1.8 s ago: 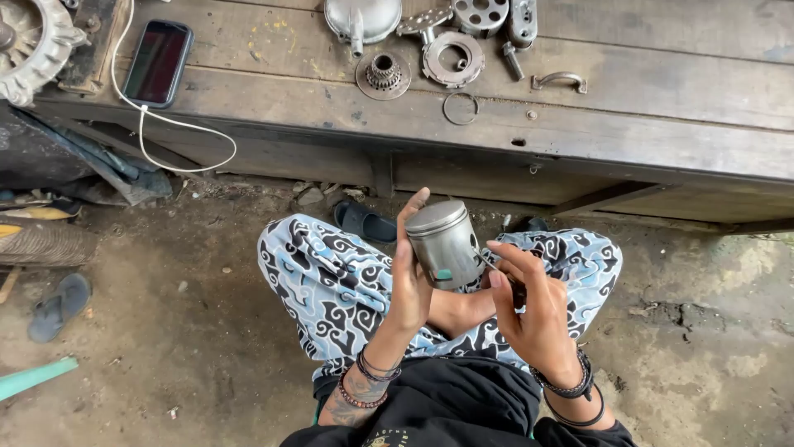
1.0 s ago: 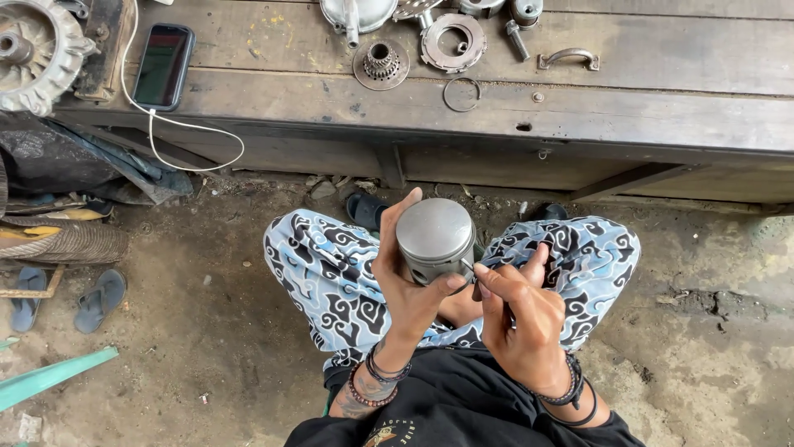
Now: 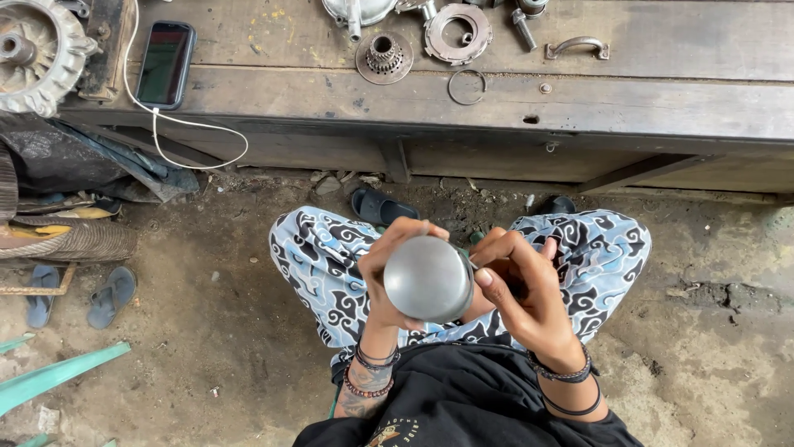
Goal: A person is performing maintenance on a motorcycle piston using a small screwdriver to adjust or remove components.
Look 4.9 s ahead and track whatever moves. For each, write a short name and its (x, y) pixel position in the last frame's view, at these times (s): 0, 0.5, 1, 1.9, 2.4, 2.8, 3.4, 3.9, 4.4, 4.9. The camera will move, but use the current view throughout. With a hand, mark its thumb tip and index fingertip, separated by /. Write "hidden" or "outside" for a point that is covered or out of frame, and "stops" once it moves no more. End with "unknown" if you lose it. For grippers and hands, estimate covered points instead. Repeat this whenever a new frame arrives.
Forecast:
silver metal piston: (429, 278) (415, 269) (436, 277) (450, 295) (399, 281) (404, 280) (407, 285) (412, 280) (444, 283) (429, 292)
small screwdriver: (476, 268) (450, 241) hidden hidden (458, 389) (465, 368) (479, 317) (477, 310) (486, 300) (475, 300)
left hand: (433, 333)/(430, 231) (376, 299)/(408, 213) (446, 296)/(432, 234) (430, 269)/(459, 251) (360, 260)/(403, 237) (381, 274)/(403, 234) (408, 315)/(391, 249) (420, 311)/(395, 245) (452, 306)/(440, 243) (435, 331)/(419, 254)
right hand: (478, 263)/(467, 262) (457, 280)/(445, 237) (474, 276)/(475, 249) (482, 283)/(494, 270) (448, 335)/(459, 343) (510, 318)/(494, 288) (488, 326)/(482, 307) (487, 311)/(481, 311) (494, 295)/(495, 309) (486, 302)/(496, 314)

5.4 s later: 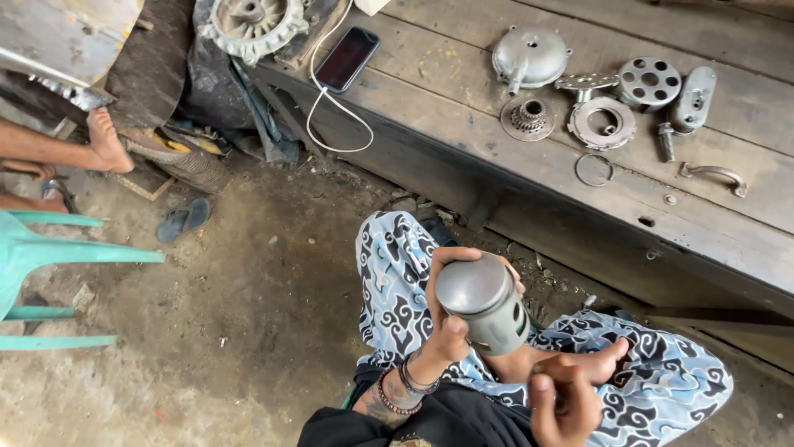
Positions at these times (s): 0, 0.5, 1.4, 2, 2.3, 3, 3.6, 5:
silver metal piston: (484, 303) (530, 348) (533, 334) (500, 304) (510, 308) (424, 326) (351, 353) (306, 441)
small screwdriver: (587, 342) (607, 331) (600, 317) (577, 328) (553, 359) (491, 349) (450, 329) hidden
left hand: (460, 322)/(476, 261) (533, 388)/(536, 303) (550, 355)/(556, 303) (519, 335)/(529, 294) (513, 345)/(528, 284) (435, 356)/(433, 290) (355, 383)/(351, 299) outside/(308, 395)
right hand: (542, 374)/(541, 385) (575, 345)/(564, 337) (569, 333)/(566, 340) (580, 347)/(555, 311) (572, 377)/(560, 356) (505, 355)/(496, 340) (453, 329)/(454, 316) (412, 400)/(417, 394)

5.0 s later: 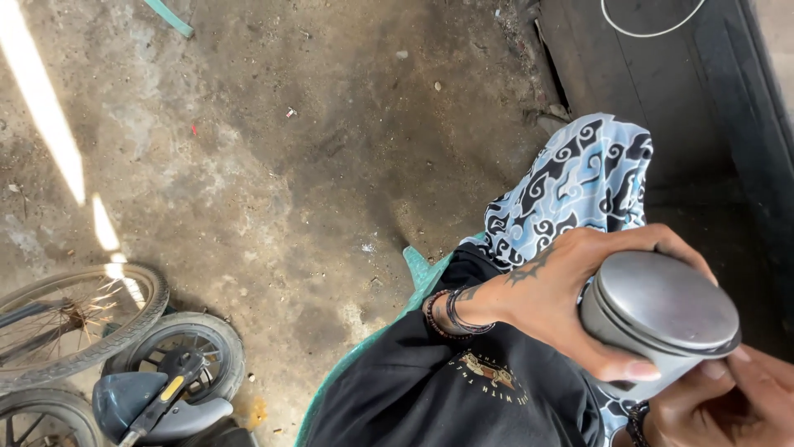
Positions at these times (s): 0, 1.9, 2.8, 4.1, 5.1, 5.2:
silver metal piston: (655, 322) (716, 361) (724, 306) outside stops
small screwdriver: hidden hidden (542, 384) outside outside outside
left hand: (649, 370)/(701, 281) (681, 407)/(771, 339) (696, 328)/(720, 266) outside outside outside

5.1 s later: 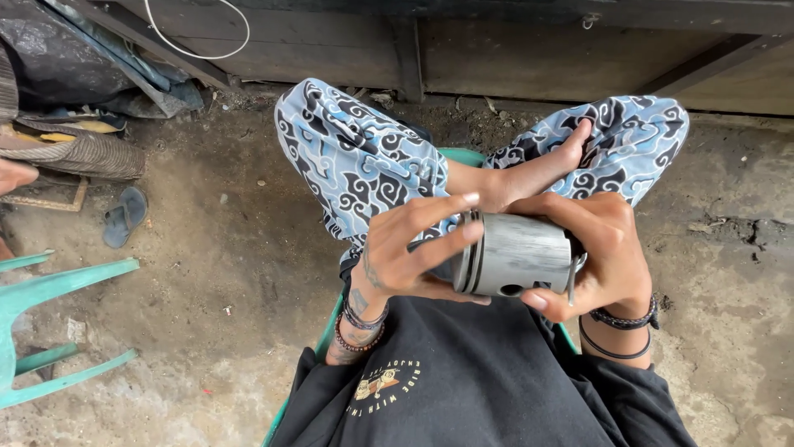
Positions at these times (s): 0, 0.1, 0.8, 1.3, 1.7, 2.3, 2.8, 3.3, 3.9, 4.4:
silver metal piston: (515, 256) (518, 258) (427, 248) (410, 246) (410, 218) (405, 248) (414, 259) (406, 292) (394, 330) (425, 325)
small screwdriver: (572, 281) (580, 280) (520, 258) (477, 259) (462, 243) (495, 264) (508, 274) (495, 318) (487, 319) (476, 266)
left hand: (498, 304)/(487, 223) (496, 310)/(489, 241) (368, 281)/(408, 204) (370, 302)/(407, 196) (337, 239)/(383, 163) (412, 303)/(367, 165) (399, 304)/(401, 176) (391, 362)/(414, 194) (420, 402)/(410, 230) (453, 375)/(430, 234)
right hand: (525, 301)/(513, 220) (530, 294)/(514, 218) (538, 266)/(528, 248) (491, 265)/(482, 250) (469, 252)/(473, 238) (514, 262)/(501, 262) (531, 272)/(512, 263) (516, 308)/(500, 309) (502, 303)/(494, 307) (501, 275)/(489, 268)

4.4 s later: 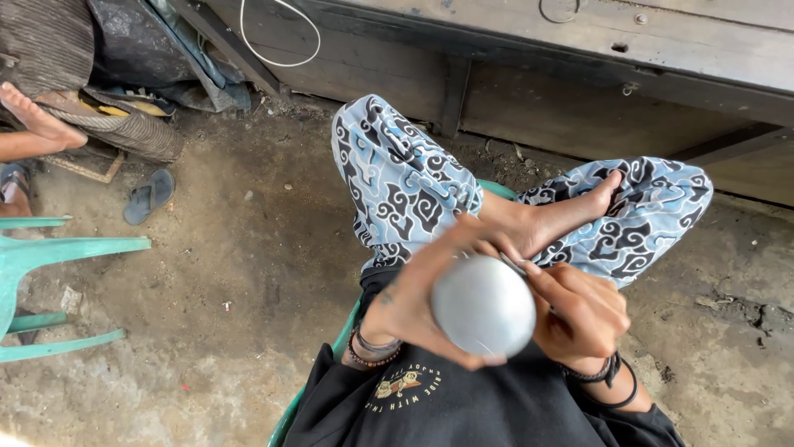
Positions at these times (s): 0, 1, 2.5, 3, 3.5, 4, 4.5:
silver metal piston: (483, 307) (462, 272) (501, 264) (454, 244) (444, 255) stops
small screwdriver: (522, 271) (524, 302) (576, 285) (526, 303) (510, 324) (510, 320) (506, 333)
left hand: (498, 361)/(502, 224) (479, 326)/(480, 217) (514, 289)/(506, 189) (511, 266)/(424, 205) (498, 268)/(377, 239) (495, 270)/(402, 252) (499, 269)/(405, 268)
right hand: (545, 282)/(535, 274) (549, 290)/(532, 295) (536, 286)/(554, 257) (551, 316)/(536, 289) (525, 336)/(509, 306) (522, 334)/(504, 304) (520, 344)/(498, 317)

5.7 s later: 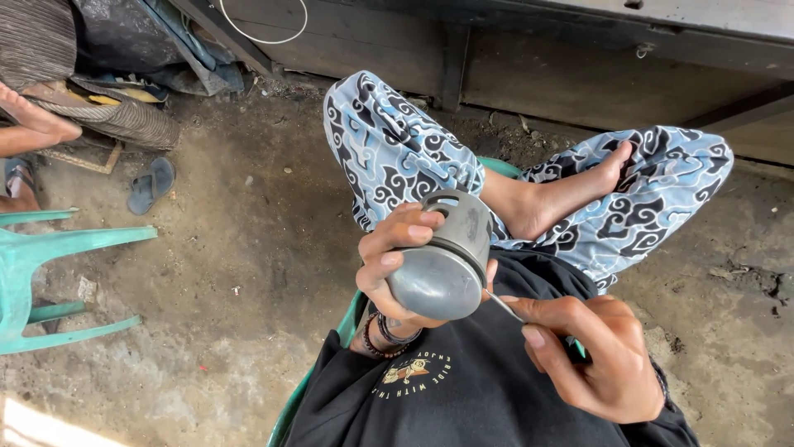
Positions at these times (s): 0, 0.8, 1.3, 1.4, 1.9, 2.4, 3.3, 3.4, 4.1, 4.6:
silver metal piston: (439, 257) (471, 267) (484, 258) (478, 261) (489, 306) (486, 313) (452, 288) (452, 287) (478, 281) (488, 272)
small screwdriver: (519, 318) (568, 274) (574, 272) (593, 278) (564, 303) (567, 309) (519, 340) (518, 340) (604, 303) (593, 280)
left hand: (498, 269)/(397, 259) (463, 301)/(464, 315) (491, 286)/(497, 308) (477, 291)/(487, 312) (480, 325)/(485, 327) (494, 374)/(496, 299) (464, 305)/(437, 307) (484, 303)/(437, 305) (462, 296)/(469, 292) (480, 318)/(499, 330)
right hand: (531, 328)/(509, 303) (517, 310)/(528, 302) (550, 288)/(544, 289) (574, 299)/(538, 283) (573, 298)/(569, 292) (583, 294)/(577, 295) (526, 342)/(524, 338) (527, 341)/(523, 336) (530, 326)/(539, 300) (531, 303)/(529, 296)

